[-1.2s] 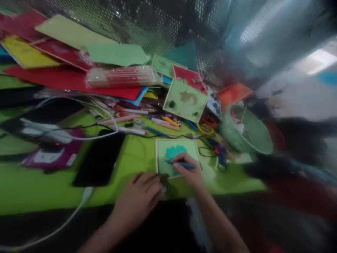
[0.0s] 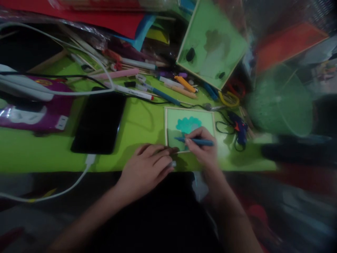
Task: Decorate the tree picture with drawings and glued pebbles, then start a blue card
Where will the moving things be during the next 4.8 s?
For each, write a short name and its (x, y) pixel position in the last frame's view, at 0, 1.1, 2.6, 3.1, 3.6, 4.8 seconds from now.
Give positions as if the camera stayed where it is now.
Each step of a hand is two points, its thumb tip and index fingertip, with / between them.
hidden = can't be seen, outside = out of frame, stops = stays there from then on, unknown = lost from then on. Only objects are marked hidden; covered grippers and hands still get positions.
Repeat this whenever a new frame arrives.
blue marker pen: (195, 141) (193, 141) (195, 138) (195, 141) (195, 140) (200, 133)
right hand: (185, 140)/(188, 140) (183, 139)/(186, 140) (187, 136)/(189, 138) (187, 138)/(189, 141) (186, 138)/(188, 140) (190, 132)/(190, 131)

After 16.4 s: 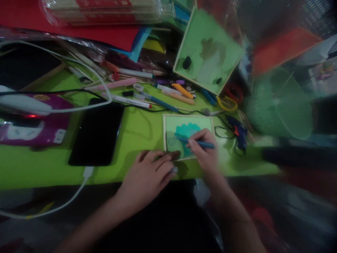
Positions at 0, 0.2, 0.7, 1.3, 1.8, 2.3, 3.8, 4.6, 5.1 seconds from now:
blue marker pen: (196, 143) (195, 143) (195, 142) (198, 142) (190, 143) (189, 143) (194, 154) stops
right hand: (190, 139)/(193, 141) (189, 139)/(193, 141) (188, 139)/(191, 141) (190, 139)/(193, 141) (182, 142)/(186, 142) (181, 142)/(185, 143) (186, 152)/(190, 152) stops

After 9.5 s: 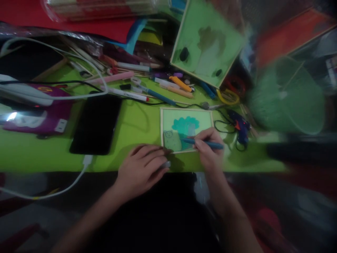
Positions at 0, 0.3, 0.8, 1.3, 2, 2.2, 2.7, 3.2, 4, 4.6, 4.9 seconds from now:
blue marker pen: (203, 143) (210, 138) (226, 137) (225, 133) (216, 128) (215, 129) (215, 129) (214, 129) (213, 128) (215, 127) (216, 128)
green framed card with teal tree: (186, 130) (186, 130) (189, 131) (175, 132) stops
small pale pen cap: (167, 164) (164, 165) (164, 167) (160, 171) hidden hidden hidden hidden hidden hidden hidden
left hand: (165, 164)/(166, 163) (163, 166)/(164, 165) (162, 167)/(164, 166) (160, 171)/(163, 170) (201, 171)/(196, 167) (202, 169)/(197, 165) stops
right hand: (196, 139)/(199, 141) (205, 136)/(206, 134) (223, 133)/(222, 132) (224, 131)/(217, 128) (208, 128)/(210, 127) (207, 128)/(209, 128) (207, 128)/(209, 129) (206, 128)/(209, 130) (204, 127)/(207, 127) (206, 126)/(209, 127) (208, 126)/(211, 128)

